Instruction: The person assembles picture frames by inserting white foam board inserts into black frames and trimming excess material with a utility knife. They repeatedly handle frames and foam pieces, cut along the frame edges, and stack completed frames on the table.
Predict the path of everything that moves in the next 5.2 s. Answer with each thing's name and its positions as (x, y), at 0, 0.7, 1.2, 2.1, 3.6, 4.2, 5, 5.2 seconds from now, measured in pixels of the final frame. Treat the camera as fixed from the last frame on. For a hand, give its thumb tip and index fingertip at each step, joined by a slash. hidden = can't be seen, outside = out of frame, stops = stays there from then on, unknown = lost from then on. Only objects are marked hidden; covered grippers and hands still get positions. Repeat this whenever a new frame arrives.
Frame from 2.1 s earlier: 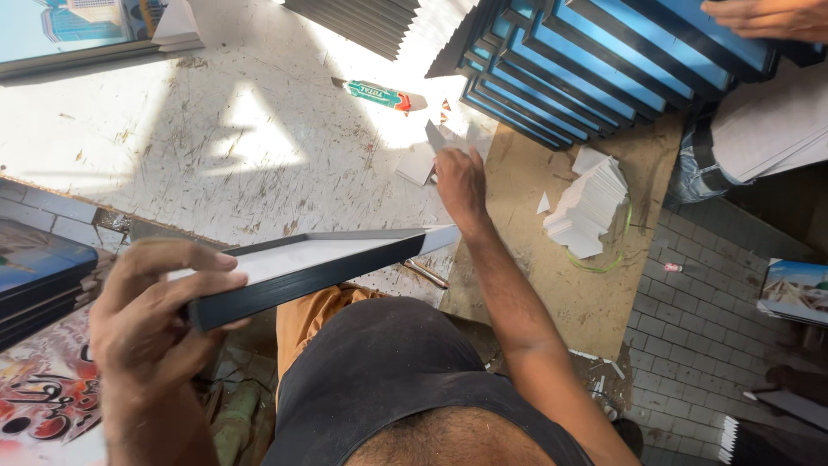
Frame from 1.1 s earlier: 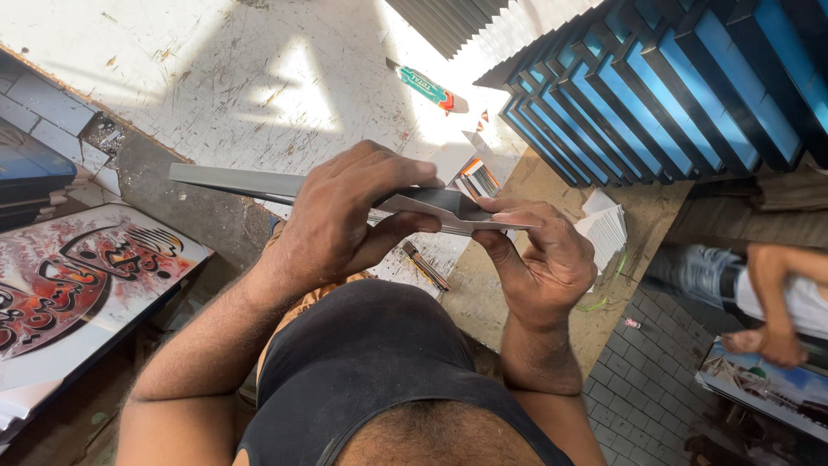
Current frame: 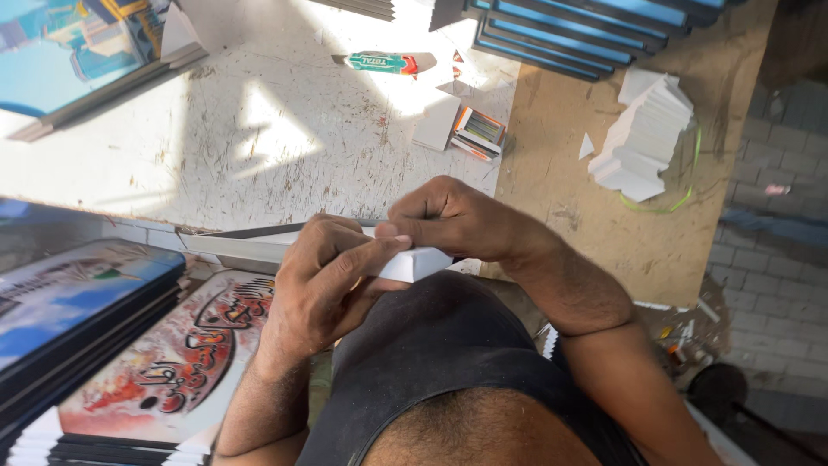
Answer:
black framed mosque picture: (304, 246) (280, 207) (277, 213) (284, 218) (270, 237) (268, 203) (202, 231) (193, 230)
small metal stapler: hidden (426, 236) (428, 230) (420, 230) (446, 259) stops
white cardboard corner protector: (414, 261) (398, 217) (404, 221) (408, 214) (409, 184) hidden hidden hidden
white cardboard corner protector: hidden hidden hidden hidden (458, 128) (476, 98) (356, 189) (318, 190)
left hand: (403, 290)/(394, 241) (402, 226)/(394, 219) (410, 232)/(397, 228) (413, 231)/(401, 229) (202, 266)/(164, 239) (313, 155)/(296, 100) (325, 210)/(263, 169) (309, 231)/(275, 206)
right hand: (394, 231)/(411, 262) (428, 252)/(445, 242) (430, 240)/(451, 238) (422, 234)/(443, 234) (452, 138)/(451, 140) (491, 104)/(495, 105) (392, 198)/(406, 172) (372, 210)/(383, 188)

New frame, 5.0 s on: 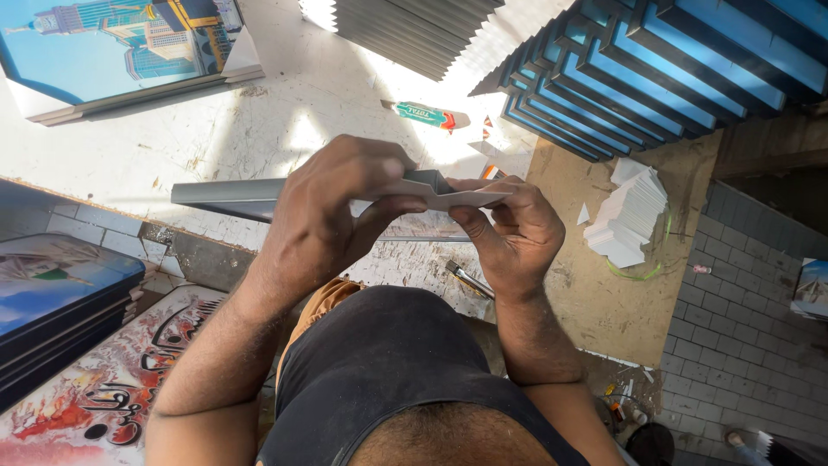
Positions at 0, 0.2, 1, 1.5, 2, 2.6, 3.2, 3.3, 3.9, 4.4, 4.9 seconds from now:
black framed mosque picture: (323, 207) (311, 205) (298, 220) (299, 186) (308, 186) (315, 195) (319, 195) (320, 194) (316, 193) (330, 191) (334, 269)
small metal stapler: (470, 280) (470, 280) (461, 274) (457, 272) (450, 265) (429, 262) (431, 262) (431, 260) (461, 266) (468, 291) (468, 291)
white cardboard corner protector: (446, 198) (415, 193) (391, 240) (390, 243) (402, 245) (410, 253) (414, 252) (415, 251) (413, 252) (441, 239) (482, 232)
white cardboard corner protector: hidden hidden hidden hidden hidden hidden hidden hidden hidden (489, 165) (505, 159)
left hand: (426, 210)/(400, 165) (405, 225)/(394, 198) (380, 252)/(380, 210) (394, 260)/(381, 251) (406, 260)/(398, 254) (414, 270)/(401, 263) (419, 269)/(406, 262) (420, 269)/(407, 262) (313, 301)/(317, 290) (312, 310)/(320, 293) (325, 292)/(330, 274)
right hand: (460, 213)/(478, 194) (446, 220)/(462, 202) (395, 202)/(391, 220) (446, 288)/(463, 272) (442, 278)/(461, 276) (422, 277)/(444, 280) (424, 274)/(444, 277) (426, 273)/(445, 276) (450, 276)/(475, 281) (475, 198)/(487, 182) (501, 177)/(503, 176)

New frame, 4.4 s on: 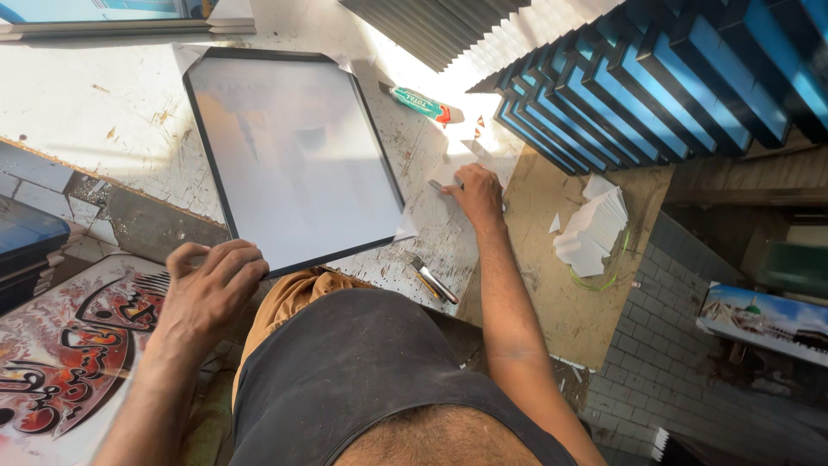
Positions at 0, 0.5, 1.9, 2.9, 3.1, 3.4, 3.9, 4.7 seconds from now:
black framed mosque picture: (291, 155) (294, 245) (254, 210) (224, 180) (241, 181) (249, 178) (248, 185) (248, 186)
small metal stapler: (435, 281) (435, 281) (435, 281) (435, 281) (395, 242) (405, 243) (396, 242) (388, 240)
white cardboard corner protector: (342, 61) hidden hidden hidden (140, 129) (127, 129) (123, 138) (125, 137)
white cardboard corner protector: (405, 227) (464, 228) hidden hidden (355, 116) (336, 98) stops
white cardboard corner protector: (459, 158) (478, 155) (424, 238) (391, 185) (386, 198) (371, 213) stops
left hand: (253, 284)/(264, 267) (278, 270)/(289, 251) (407, 266)/(395, 231) (386, 204)/(385, 173) (368, 221)/(381, 197) (374, 229)/(367, 222) (376, 243)/(361, 234) (375, 243)/(365, 235)
right hand: (441, 189)/(455, 175) (471, 172)/(473, 171) (445, 246)/(452, 220) (391, 242)/(408, 223) (377, 251)/(393, 236) (398, 254)/(416, 253) (387, 250)/(406, 253) (377, 247)/(396, 252)

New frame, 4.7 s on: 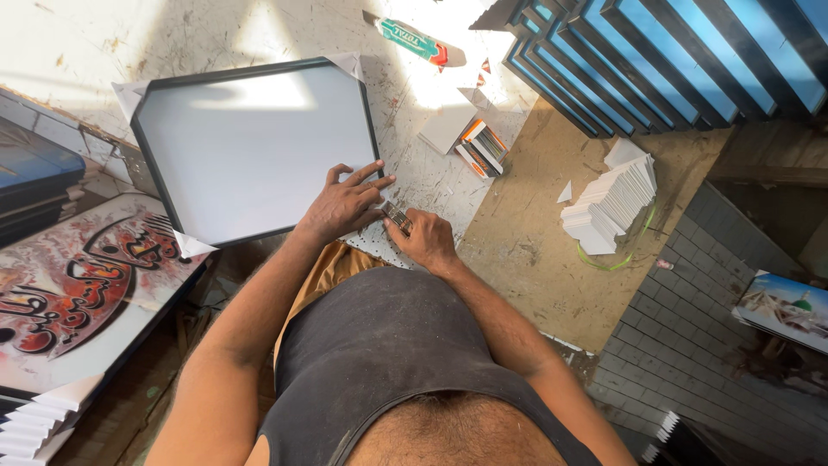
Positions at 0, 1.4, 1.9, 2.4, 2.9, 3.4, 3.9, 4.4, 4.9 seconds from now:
black framed mosque picture: (256, 153) outside outside outside outside outside outside outside outside
small metal stapler: (399, 217) (456, 215) stops
left hand: (385, 219)/(375, 210) (36, 121)/outside (101, 100)/(86, 59) outside outside outside outside outside outside
right hand: (388, 223)/(408, 229) (436, 198)/(439, 197) (344, 118)/(341, 84) (305, 35)/(296, 23) outside outside outside outside (297, 85)/(303, 67)

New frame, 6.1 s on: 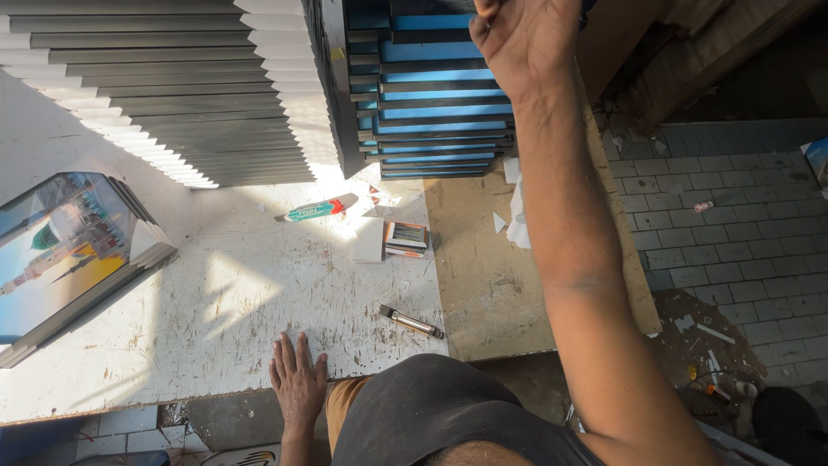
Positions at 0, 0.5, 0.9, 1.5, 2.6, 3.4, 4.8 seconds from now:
black framed clock tower picture: hidden (511, 161) (369, 241) (204, 391) (206, 357) (214, 348) (234, 351)
white cardboard corner protector: hidden hidden hidden (356, 257) (358, 262) (347, 276) (340, 319)
left hand: (322, 357)/(298, 335) (311, 332)/(296, 321) (183, 299)/(229, 261) (310, 354)/(303, 343) (339, 335)/(326, 315) (325, 325)/(317, 305) (332, 333)/(322, 325)
right hand: outside (577, 260)/(569, 234) (474, 302)/(469, 277) (372, 292)/(375, 265) (363, 295)/(351, 256) (374, 283)/(374, 282) (346, 331)/(343, 320)

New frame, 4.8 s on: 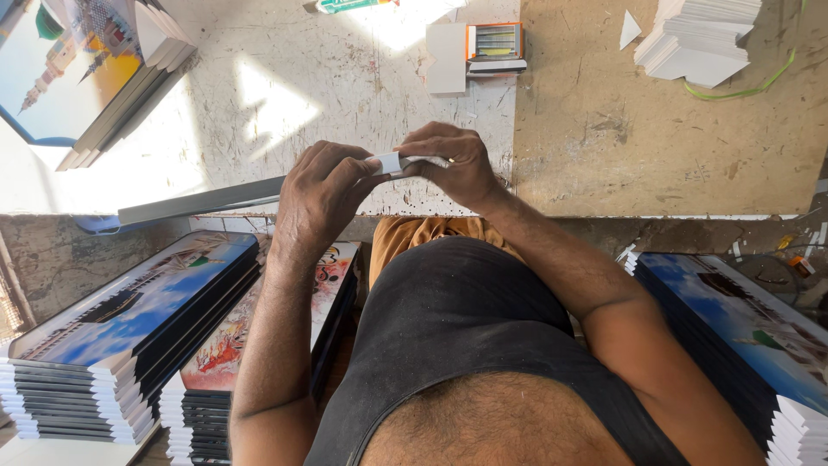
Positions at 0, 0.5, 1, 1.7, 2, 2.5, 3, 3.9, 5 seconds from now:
black framed clock tower picture: (259, 194) (258, 205) (247, 193) (308, 167) (306, 173) (308, 177) (313, 175) (290, 175) (206, 211)
small metal stapler: hidden hidden (438, 154) (446, 177) (438, 185) (408, 190) (403, 195) (381, 230) (381, 230)
white cardboard corner protector: (392, 163) (382, 178) (349, 135) (427, 158) (426, 164) (429, 166) (430, 163) (418, 130) (326, 187)
white cardboard corner protector: (446, 58) (446, 58) (446, 58) (446, 58) (446, 58) (446, 58) (446, 58) (448, 58) (362, 117)
left hand: (383, 179)/(369, 169) (383, 196)/(376, 155) (348, 151)/(342, 142) (434, 174)/(428, 167) (437, 179)/(427, 171) (440, 179)/(426, 178) (443, 178)/(429, 175) (276, 274)/(270, 276) (276, 200)/(218, 166)
right hand: (403, 174)/(401, 157) (375, 158)/(377, 176) (434, 168)/(453, 144) (470, 184)/(498, 183) (469, 186)/(497, 186) (457, 188)/(486, 182) (455, 184)/(481, 182) (456, 98)/(462, 77) (412, 143)/(416, 122)

